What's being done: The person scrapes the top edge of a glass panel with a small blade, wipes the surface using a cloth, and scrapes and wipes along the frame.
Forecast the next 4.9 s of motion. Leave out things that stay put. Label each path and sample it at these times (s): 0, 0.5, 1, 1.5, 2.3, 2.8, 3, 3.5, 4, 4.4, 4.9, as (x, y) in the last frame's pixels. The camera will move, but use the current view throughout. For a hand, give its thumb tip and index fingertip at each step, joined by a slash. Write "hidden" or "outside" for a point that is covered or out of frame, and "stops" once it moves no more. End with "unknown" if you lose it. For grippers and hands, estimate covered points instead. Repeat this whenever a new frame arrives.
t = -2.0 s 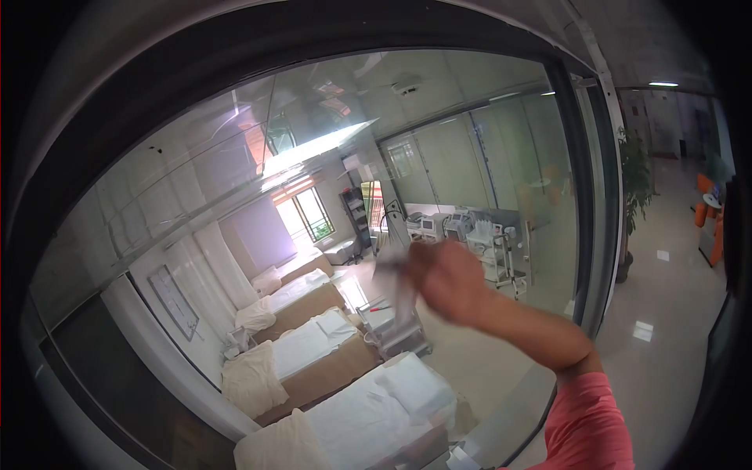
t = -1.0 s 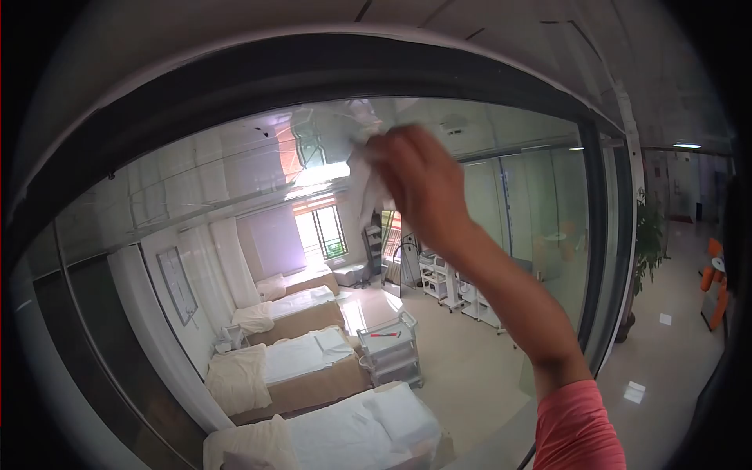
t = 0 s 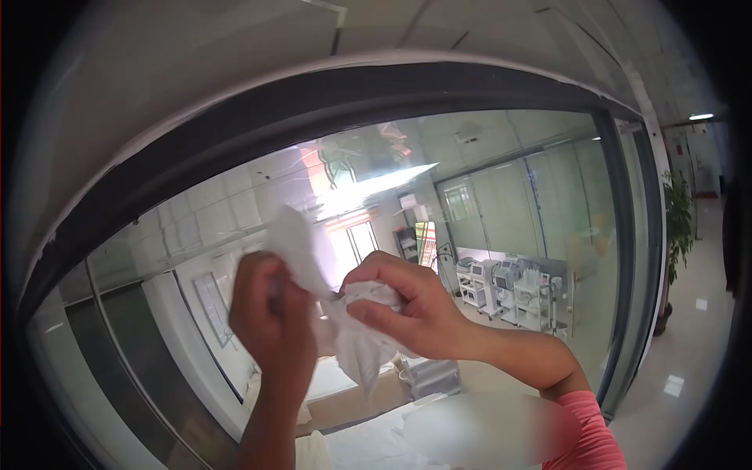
small blade with white tissue: (357, 308) (389, 305) (464, 338) (553, 338) (442, 158) (365, 144) (366, 147) (358, 148) (354, 144) (350, 151) (345, 162)
crumpled white cloth: (294, 253) (236, 235) (213, 246) (236, 248) (264, 220) (269, 217) stops
left hand: (283, 275)/(281, 265) (210, 246)/(203, 211) (223, 253)/(192, 225) (242, 251)/(212, 217) (242, 229)/(251, 210) (257, 233)/(265, 214) (255, 234)/(261, 215) (265, 234)/(263, 218) stops
right hand: (356, 313)/(349, 289) (414, 310)/(408, 299) (484, 338)/(480, 334) (552, 340)/(562, 332) (445, 178)/(439, 161) (390, 171)/(376, 154) (388, 172)/(372, 151) (382, 177)/(368, 157) (375, 172)/(363, 154) (368, 171)/(355, 157) (365, 179)/(349, 166)

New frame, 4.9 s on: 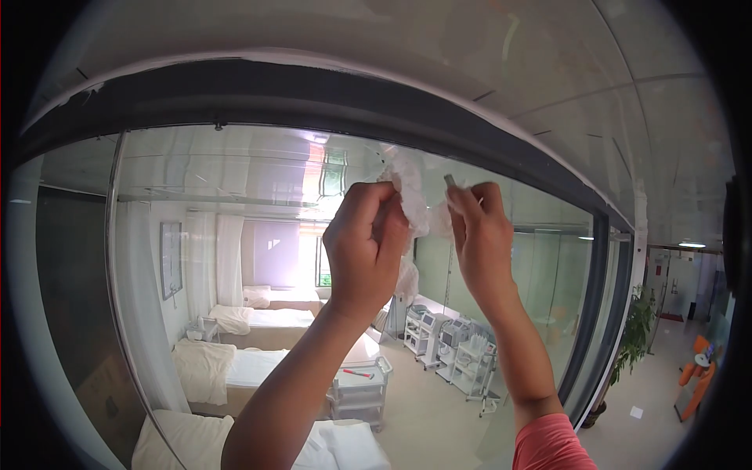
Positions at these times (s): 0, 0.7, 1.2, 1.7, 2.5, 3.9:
small blade with white tissue: (449, 184) (445, 179) (447, 179) (449, 201) (446, 171) (456, 187)
left hand: (399, 207)/(394, 196) (396, 192)/(395, 185) (401, 190)/(398, 186) (388, 190)/(389, 179) (394, 194)/(390, 185) (386, 207)/(387, 194)
right hand: (456, 203)/(453, 189) (456, 195)/(455, 185) (460, 194)/(459, 187) (458, 182)/(456, 176) (457, 191)/(453, 180) (461, 208)/(459, 195)

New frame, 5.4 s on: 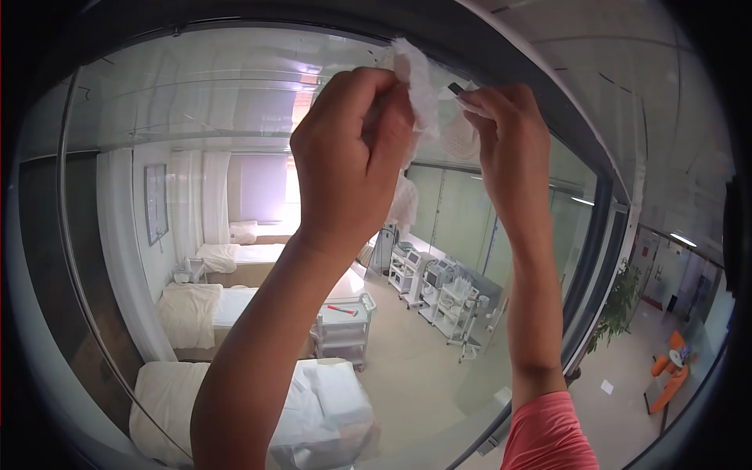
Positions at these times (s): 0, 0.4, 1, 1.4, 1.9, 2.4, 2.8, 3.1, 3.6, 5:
small blade with white tissue: (458, 94) (467, 111) (459, 91) (448, 86) (437, 78) (440, 71) (444, 85) (448, 85) (450, 91) (461, 89)
crumpled white cloth: (414, 94) (416, 96) (406, 99) (407, 98) (397, 90) (399, 90) (409, 92) (412, 97) (402, 93) (408, 103)
left hand: (404, 100)/(393, 96) (400, 100)/(392, 93) (389, 109)/(388, 94) (392, 113)/(391, 103) (379, 104)/(383, 89) (382, 103)/(386, 88) (388, 104)/(389, 91) (390, 106)/(391, 94) (384, 107)/(387, 93) (396, 102)/(395, 91)
right hand: (478, 117)/(472, 106) (476, 126)/(471, 115) (476, 120)/(466, 101) (461, 121)/(453, 97) (446, 99)/(444, 86) (453, 98)/(449, 83) (457, 111)/(452, 92) (459, 105)/(456, 89) (462, 126)/(457, 102) (472, 118)/(471, 105)

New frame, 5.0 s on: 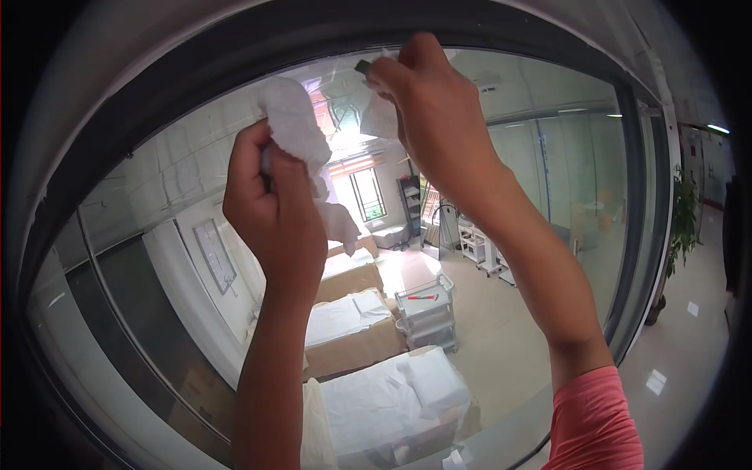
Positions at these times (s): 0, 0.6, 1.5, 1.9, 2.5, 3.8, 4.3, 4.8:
small blade with white tissue: (368, 72) (348, 65) (371, 66) (360, 57) (380, 67) (439, 373) stops
crumpled white cloth: (297, 129) (297, 124) (295, 125) (298, 123) (293, 116) (328, 119) (385, 49) (435, 50)
left hand: (279, 139)/(283, 124) (287, 140)/(286, 125) (280, 139)/(284, 127) (284, 135)/(285, 127) (278, 132)/(279, 122) (323, 112)/(323, 100) (375, 59)/(377, 49) (411, 58)/(412, 49)
right hand: (397, 94)/(387, 82) (389, 76)/(365, 63) (400, 78)/(378, 65) (400, 69)/(370, 56) (403, 78)/(386, 67) (440, 383)/(443, 377) (434, 384)/(431, 378) (432, 385)/(431, 380)

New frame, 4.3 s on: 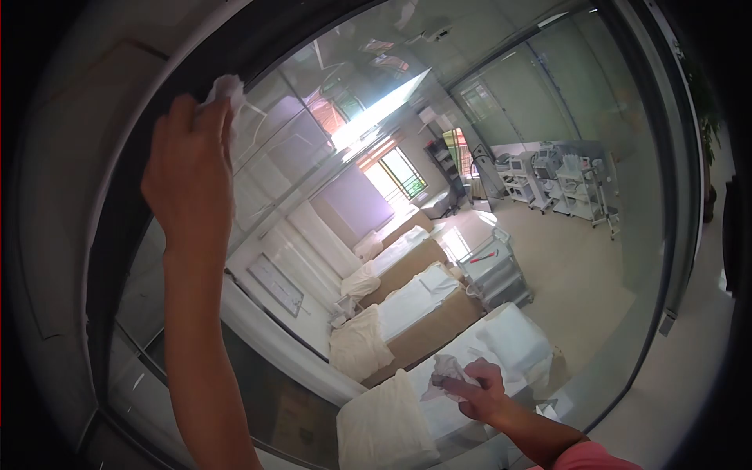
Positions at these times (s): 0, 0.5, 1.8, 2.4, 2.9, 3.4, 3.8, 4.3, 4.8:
crumpled white cloth: (227, 103) (270, 67) (210, 127) (208, 137) (209, 145) (231, 129) (235, 126) (233, 129) (226, 133)
left hand: (223, 120)/(220, 109) (253, 93)/(249, 84) (218, 134)/(204, 145) (216, 135)/(198, 150) (215, 133)/(196, 150) (228, 123)/(205, 145) (225, 122)/(209, 145) (229, 118)/(213, 141) (225, 121)/(204, 144)
right hand: (454, 384)/(440, 384) (451, 386)/(440, 386) (445, 391)/(438, 388) (442, 394)/(437, 389) (438, 396)/(434, 390) (438, 398)/(435, 391) (446, 397)/(435, 393) (434, 397)/(433, 392) (437, 396)/(435, 392)

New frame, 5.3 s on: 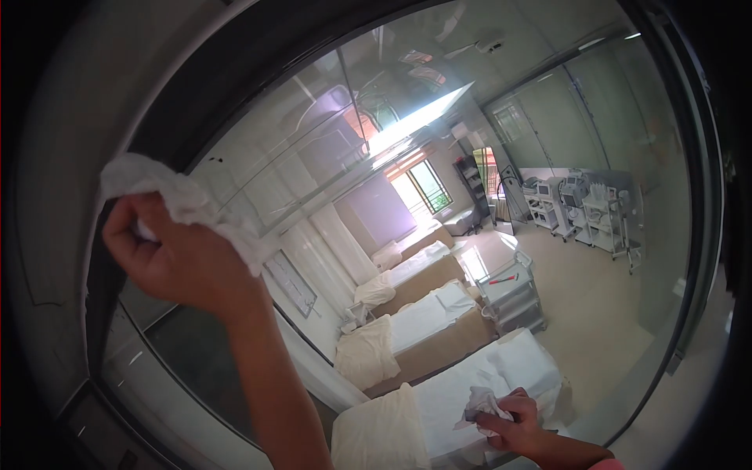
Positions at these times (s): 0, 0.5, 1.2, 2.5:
small blade with white tissue: (478, 408) (476, 406) (476, 407) (278, 97)
crumpled white cloth: (182, 200) (186, 172) (452, 185) (143, 212)
left hand: (131, 185)/(139, 183) (171, 157)/(164, 159) (521, 219)/(545, 197) (140, 227)/(127, 207)
right hand: (482, 428)/(473, 421) (478, 420)/(466, 417) (474, 419)/(467, 416) (318, 107)/(288, 102)

